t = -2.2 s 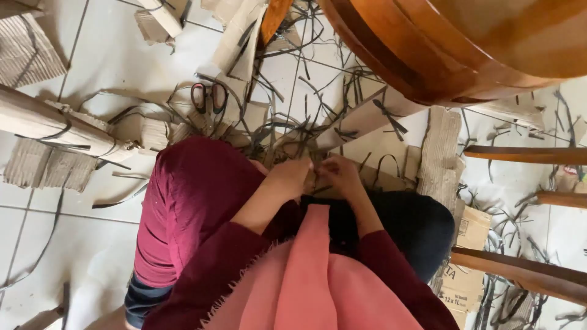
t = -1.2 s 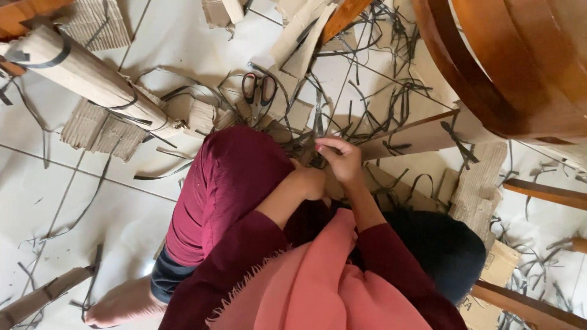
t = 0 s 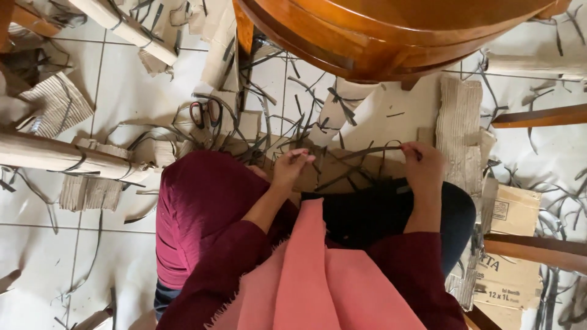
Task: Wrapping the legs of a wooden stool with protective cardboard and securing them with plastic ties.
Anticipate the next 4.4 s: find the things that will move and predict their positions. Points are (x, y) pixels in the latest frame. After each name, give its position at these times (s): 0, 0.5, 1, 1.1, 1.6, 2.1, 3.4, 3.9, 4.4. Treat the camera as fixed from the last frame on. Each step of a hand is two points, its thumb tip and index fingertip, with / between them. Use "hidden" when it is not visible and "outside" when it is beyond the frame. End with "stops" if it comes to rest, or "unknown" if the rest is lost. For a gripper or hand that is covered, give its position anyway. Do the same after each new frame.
black plastic tie: (362, 152) (369, 114) (333, 132) (332, 133) (324, 152) (323, 151) (317, 135) (325, 149) (319, 144)
left hand: (305, 154)/(306, 150) (291, 129)/(289, 118) (308, 132)/(308, 122) (299, 135)/(303, 128) (320, 159)/(315, 157) (325, 147)/(330, 145) (319, 133)/(315, 116) (321, 147)/(322, 148) (308, 132)/(315, 131)
right hand: (409, 150)/(404, 147) (389, 126)/(386, 123) (353, 131)/(351, 129) (350, 132)/(349, 130) (337, 148)/(336, 150) (328, 160)/(324, 157) (325, 147)/(322, 149) (326, 149)/(325, 146) (328, 152)/(328, 151)

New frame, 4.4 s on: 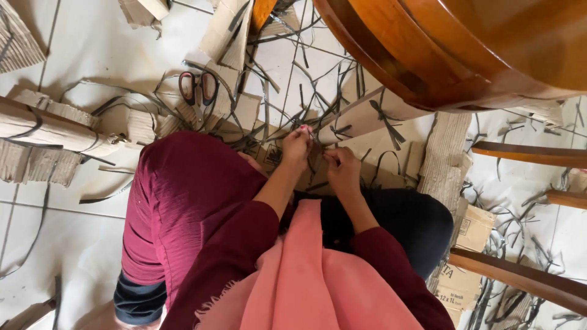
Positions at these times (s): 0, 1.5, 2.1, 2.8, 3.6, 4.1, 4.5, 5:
black plastic tie: (316, 143) (324, 149) (321, 159) (322, 152) (321, 149) stops
left hand: (304, 126)/(311, 127) (323, 144)/(319, 140) (321, 146)/(318, 142) (320, 150)/(317, 143) (318, 150)/(316, 143) (316, 149)/(316, 143) (315, 150)/(316, 146) (319, 148)/(317, 145)
right hand: (327, 155)/(328, 154) (331, 155)/(330, 154) (318, 164)/(317, 164) (332, 152)/(327, 146) (324, 150)/(325, 148) (317, 146)/(321, 146) (321, 149)/(322, 147) (323, 150)/(325, 147)

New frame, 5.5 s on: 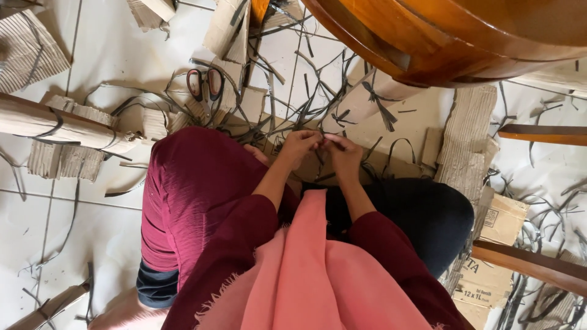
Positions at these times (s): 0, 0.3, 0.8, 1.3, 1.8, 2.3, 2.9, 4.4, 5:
black plastic tie: hidden hidden hidden hidden hidden hidden hidden (274, 118) (263, 129)
left hand: (321, 136)/(319, 134) (321, 135)/(318, 140) (319, 135)/(317, 136) (318, 138)/(311, 142) (309, 131)/(308, 131) (301, 130)/(303, 130) (296, 176)/(286, 166) (290, 167)/(291, 159) (297, 164)/(286, 165)
right hand: (324, 141)/(325, 135) (326, 138)/(324, 133) (328, 136)/(325, 133) (325, 136)/(324, 136) (327, 134)/(328, 133) (330, 136)/(330, 135) (301, 148)/(303, 142) (262, 125)/(263, 112) (277, 120)/(277, 121)

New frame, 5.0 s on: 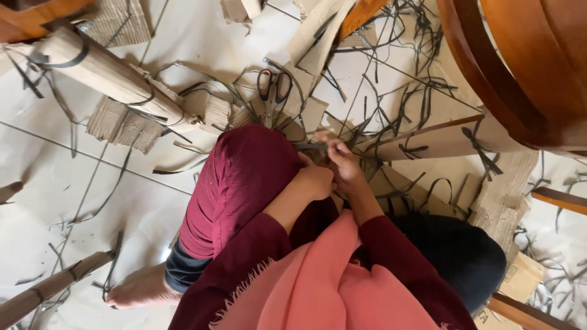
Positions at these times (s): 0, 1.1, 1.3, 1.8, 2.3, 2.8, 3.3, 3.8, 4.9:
black plastic tie: (314, 147) (322, 158) (320, 158) (359, 161) (368, 170) (416, 201) (424, 204) (422, 203) (382, 174)
left hand: (340, 187)/(325, 185) (320, 190)/(319, 190) (325, 192)/(320, 189) (344, 152)/(342, 136) (347, 153)/(351, 147) (357, 229)/(353, 227) (420, 215)/(421, 203) (403, 204)/(409, 182) (380, 192)/(390, 162)
right hand: (329, 141)/(329, 142) (310, 144)/(308, 131) (310, 140)/(314, 144) (370, 172)/(377, 184) (392, 194)/(399, 189) (410, 199)/(414, 194) (400, 197)/(413, 189) (439, 194)/(439, 197) (374, 163)/(381, 172)

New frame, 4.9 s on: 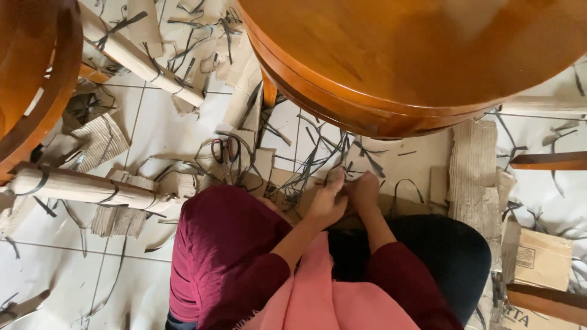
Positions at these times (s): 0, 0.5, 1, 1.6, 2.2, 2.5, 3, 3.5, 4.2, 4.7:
black plastic tie: (349, 183) (388, 190) (403, 201) (454, 218) (419, 247) (418, 244) (427, 244) hidden hidden hidden
bundle of corrugated cardboard pieces: (474, 176) (474, 176) (474, 176) (474, 176) (460, 178) (473, 181) (461, 164) (489, 163) (263, 140) (231, 140)
left hand: (347, 200)/(344, 170) (386, 211)/(387, 175) (398, 209)/(408, 198) (442, 209)/(437, 198) (447, 213)/(431, 202) (465, 223)/(440, 199) (498, 228)/(451, 204) (517, 238)/(504, 207) (305, 183)/(285, 163) (256, 173)/(234, 165)
right hand: (343, 176)/(353, 181) (386, 185)/(395, 196) (407, 201)/(413, 211) (467, 226)/(474, 227) (463, 239)/(471, 234) (465, 241)/(496, 258) (454, 225)/(459, 225) (495, 231)/(495, 238) (304, 219)/(306, 193) (279, 201)/(280, 182)

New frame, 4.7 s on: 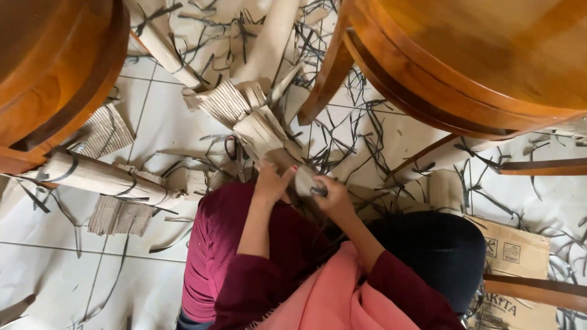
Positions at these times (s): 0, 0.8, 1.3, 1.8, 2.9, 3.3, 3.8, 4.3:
round wooden stool: (477, 60) (477, 60) (480, 71) (511, 49) (515, 51) (564, 46) (585, 66) (504, 98)
bundle of corrugated cardboard pieces: (260, 136) (258, 155) stops
left hand: (287, 167)/(262, 160) (350, 188)/(346, 169) (361, 160)/(360, 143) (360, 117)/(347, 96) (365, 161)/(353, 157) (384, 160)/(371, 150) (406, 165)/(389, 140) (313, 200)/(313, 186)
right hand: (311, 195)/(313, 177) (393, 177)/(404, 185) (405, 178)/(414, 181) (433, 174)/(442, 184) (391, 183)/(399, 176) (359, 171)/(373, 157) (362, 161)/(376, 154) (342, 203)/(352, 202)

